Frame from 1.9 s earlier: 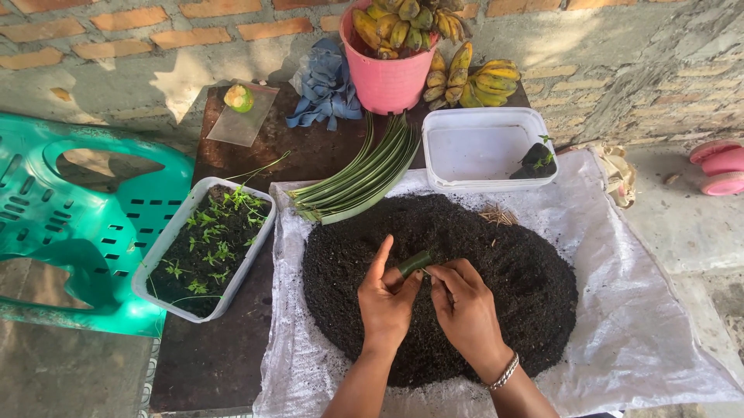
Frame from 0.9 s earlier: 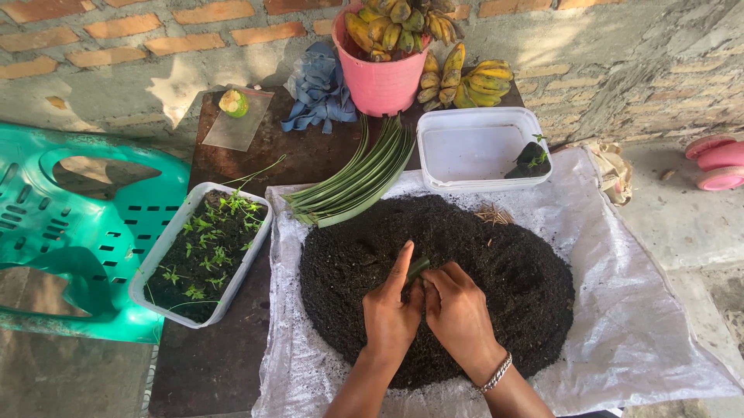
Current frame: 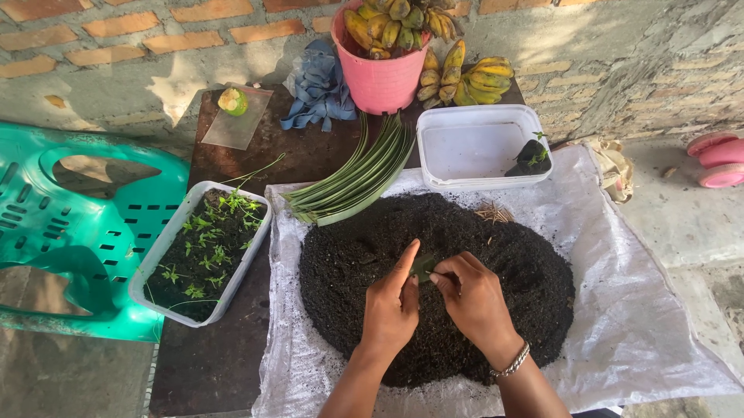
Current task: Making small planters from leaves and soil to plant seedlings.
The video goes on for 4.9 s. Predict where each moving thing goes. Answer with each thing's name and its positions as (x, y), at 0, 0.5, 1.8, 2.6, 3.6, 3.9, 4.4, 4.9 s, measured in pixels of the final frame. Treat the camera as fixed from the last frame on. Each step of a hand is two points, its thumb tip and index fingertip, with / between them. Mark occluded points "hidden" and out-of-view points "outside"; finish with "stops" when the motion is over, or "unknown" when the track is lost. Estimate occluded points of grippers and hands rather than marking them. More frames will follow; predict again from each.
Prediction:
rolled green leaf planter: (422, 269) (418, 276) (411, 282) (411, 282) (411, 282) (408, 275) stops
left hand: (416, 281)/(414, 240) (412, 285)/(414, 251) (404, 287)/(405, 255) (402, 287)/(404, 252) (406, 288)/(409, 253) (402, 282)/(399, 243) (399, 283)/(397, 242) (397, 282)/(390, 240)
right hand: (434, 277)/(440, 272) (431, 282)/(436, 278) (429, 285)/(427, 278) (420, 287)/(423, 279) (422, 287)/(425, 281) (425, 281)/(423, 273) (420, 276)/(422, 270) (417, 277)/(422, 270)

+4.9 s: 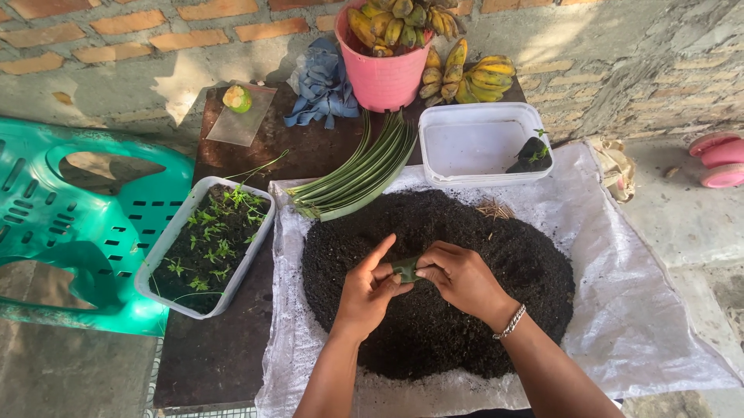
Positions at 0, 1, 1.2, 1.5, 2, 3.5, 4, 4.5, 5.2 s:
rolled green leaf planter: (406, 269) (432, 289) (433, 288) (426, 282) (404, 269) (422, 272) (411, 270) (403, 280) (404, 268)
left hand: (399, 278)/(393, 236) (420, 296)/(420, 255) (411, 294)/(413, 253) (402, 286)/(407, 252) (391, 279)/(401, 263) (410, 271)/(418, 260) (401, 271)/(407, 258) (396, 274)/(402, 260) (409, 286)/(403, 258)
right hand: (419, 273)/(424, 266) (398, 308)/(408, 282) (400, 302)/(406, 282) (396, 291)/(400, 275) (514, 265)/(543, 252) (445, 222)/(454, 226) (430, 217)/(435, 212) (429, 232)/(414, 221) (416, 286)/(410, 263)

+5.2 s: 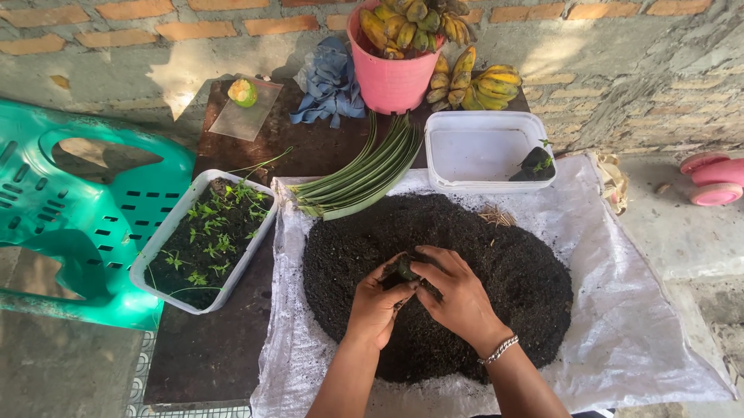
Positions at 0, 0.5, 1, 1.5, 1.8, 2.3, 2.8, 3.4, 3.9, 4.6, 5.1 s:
rolled green leaf planter: (406, 268) (404, 271) (403, 271) (403, 277) (402, 277) (403, 277) (402, 276) (399, 278) (386, 277) (379, 271) (340, 267)
left hand: (411, 287)/(406, 258) (411, 284)/(409, 263) (410, 282)/(407, 265) (406, 292)/(404, 266) (407, 292)/(402, 262) (409, 291)/(407, 269) (407, 292)/(406, 269) (402, 295)/(401, 269) (389, 290)/(388, 263) (382, 286)/(381, 260) (345, 280)/(341, 259)
right hand: (419, 286)/(415, 263) (417, 289)/(419, 279) (419, 280)/(413, 269) (430, 280)/(413, 267) (454, 278)/(454, 252) (412, 266)/(408, 259) (425, 288)/(409, 278) (431, 281)/(410, 275) (426, 271)/(407, 250) (417, 267)/(415, 257) (308, 201)/(305, 197)

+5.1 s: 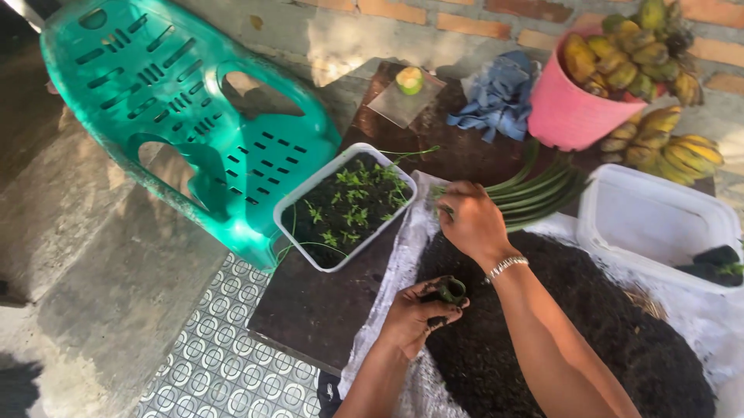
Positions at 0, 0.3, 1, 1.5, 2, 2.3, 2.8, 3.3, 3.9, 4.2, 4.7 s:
rolled green leaf planter: (450, 290) (443, 286) (439, 279) (436, 275) (490, 300) (524, 329) (536, 338) (533, 336) (543, 342) (540, 339) (542, 344)
small green seedling: hidden hidden (389, 170) (393, 164) (514, 261) (565, 314) (568, 333) (558, 333) (559, 319) (550, 312) (553, 327)
left hand: (453, 306)/(453, 283) (447, 299)/(444, 275) (441, 291)/(440, 269) (440, 288)/(439, 265) (493, 317)/(495, 289) (526, 347)/(528, 316) (537, 359)/(537, 328) (532, 353)/(536, 331) (545, 359)/(547, 338) (544, 357)/(544, 336) (543, 367)/(546, 336)
right hand: (443, 212)/(441, 208) (393, 187)/(390, 168) (388, 180)/(389, 170) (392, 173)/(394, 163) (518, 275)/(517, 261) (571, 335)/(573, 323) (574, 344)/(576, 333) (574, 397)/(600, 349) (580, 356)/(575, 338) (577, 345)/(572, 329) (585, 358)/(563, 334)

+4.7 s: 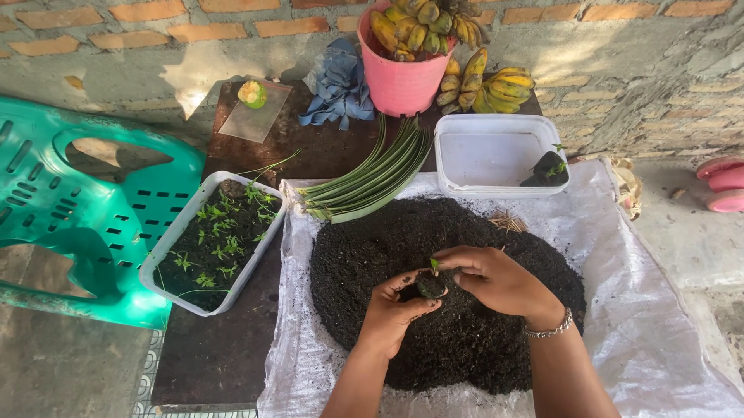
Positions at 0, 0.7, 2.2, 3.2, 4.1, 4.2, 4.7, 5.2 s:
rolled green leaf planter: (430, 284) (431, 284) (425, 284) (432, 302) (419, 284) (420, 281) (415, 281) (415, 284)
small green seedling: (434, 266) (438, 275) (430, 278) (439, 297) (420, 277) (424, 274) (416, 273) (417, 276)
left hand: (435, 303)/(432, 276) (435, 303)/(431, 279) (423, 289)/(427, 277) (426, 297)/(434, 290) (410, 281)/(419, 271) (412, 282)/(419, 271) (403, 270)/(416, 269) (405, 269)/(415, 270)
right hand: (458, 281)/(438, 269) (440, 293)/(431, 269) (442, 286)/(431, 277) (434, 291)/(429, 288) (441, 270)/(438, 261) (434, 269)/(427, 254) (458, 286)/(424, 269) (427, 285)/(421, 267)

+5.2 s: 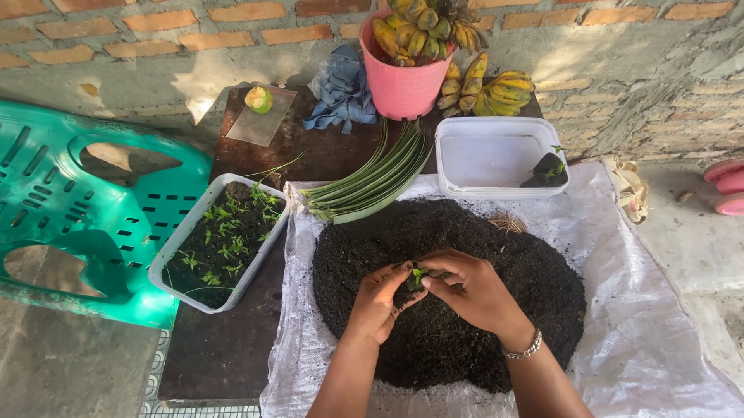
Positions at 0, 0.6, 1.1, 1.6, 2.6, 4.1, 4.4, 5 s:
rolled green leaf planter: (415, 282) (420, 283) (425, 272) (459, 266) (530, 164) (537, 169) stops
small green seedling: (417, 274) (421, 279) (428, 266) (461, 259) hidden (538, 156) stops
flat green leaf strip: hidden hidden hidden hidden hidden (368, 208) (360, 207) (407, 251)
left hand: (405, 267)/(416, 268) (411, 276)/(421, 275) (402, 258)/(420, 261) (419, 247)/(436, 250) (461, 285)/(459, 279) (435, 275)/(436, 263) (403, 278)/(417, 248) (407, 254)/(403, 228)
right hand: (427, 282)/(421, 265) (430, 278)/(424, 268) (439, 284)/(431, 254) (452, 287)/(444, 256) (525, 182)/(524, 165) (399, 200)/(391, 190) (385, 197)/(382, 193) (444, 252)/(424, 233)

